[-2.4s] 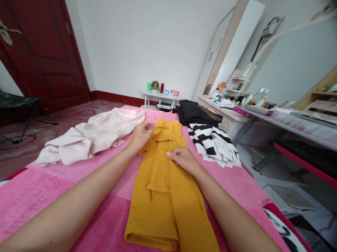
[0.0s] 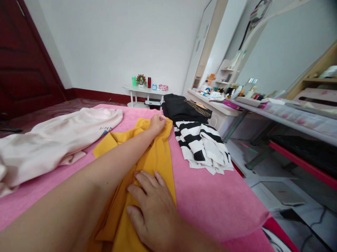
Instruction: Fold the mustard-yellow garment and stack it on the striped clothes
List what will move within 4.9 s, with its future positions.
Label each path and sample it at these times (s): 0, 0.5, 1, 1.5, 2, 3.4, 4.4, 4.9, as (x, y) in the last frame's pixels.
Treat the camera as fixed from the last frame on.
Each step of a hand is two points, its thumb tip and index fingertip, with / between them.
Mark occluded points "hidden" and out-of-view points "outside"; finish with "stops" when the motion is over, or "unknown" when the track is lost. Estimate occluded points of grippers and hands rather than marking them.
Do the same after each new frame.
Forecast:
mustard-yellow garment: (147, 172) (147, 173) (138, 181) (134, 189) (135, 188) (124, 216) (143, 184) (143, 195)
left hand: (165, 119)/(167, 119) (167, 131)/(167, 129) (156, 129)/(160, 125) (117, 142)/(104, 141) (105, 135)/(109, 128) outside (148, 152)/(144, 142) (140, 150)/(143, 145)
right hand: (128, 209)/(127, 190) (127, 208)/(126, 190) (127, 206)/(130, 179) (127, 205)/(128, 182) (128, 204)/(129, 183) (167, 169)/(162, 160) (159, 139)/(160, 134) (162, 156)/(152, 145)

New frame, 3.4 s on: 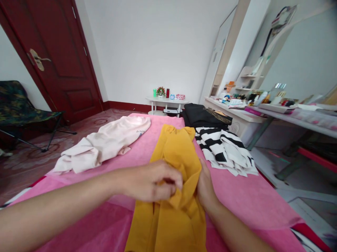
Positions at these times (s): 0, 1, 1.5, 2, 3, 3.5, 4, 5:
mustard-yellow garment: (171, 182) (172, 176) (173, 183) (168, 188) (169, 184) (172, 178) (177, 156) (176, 151)
left hand: (177, 194)/(178, 198) (176, 150)/(172, 143) (168, 149)/(170, 145) (164, 168)/(177, 174) (141, 191)/(160, 189) (161, 184)/(167, 178) (166, 139)/(161, 136) (153, 151)/(159, 153)
right hand: (195, 160)/(190, 155) (183, 141)/(184, 137) (187, 154)/(180, 144) (188, 197)/(178, 188) (200, 207)/(179, 192) (189, 184)/(185, 171) (191, 143)/(195, 139) (198, 148)/(195, 147)

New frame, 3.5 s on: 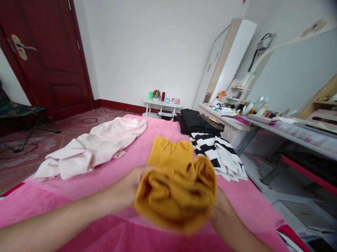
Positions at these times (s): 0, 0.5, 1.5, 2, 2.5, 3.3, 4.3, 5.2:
mustard-yellow garment: (175, 185) (173, 161) (173, 156) (174, 156) (183, 120) (173, 153) (183, 152) (219, 146)
left hand: (165, 193)/(170, 186) (163, 143)/(158, 140) (150, 155)/(157, 157) (164, 149)/(158, 146) (169, 114)/(164, 99) (160, 146)/(158, 148) (158, 148)/(162, 145) (168, 152)/(169, 150)
right hand: (192, 192)/(186, 178) (187, 149)/(191, 144) (195, 154)/(192, 153) (186, 153)/(187, 148) (198, 122)/(207, 104) (189, 154)/(190, 148) (189, 149)/(189, 142) (236, 141)/(236, 138)

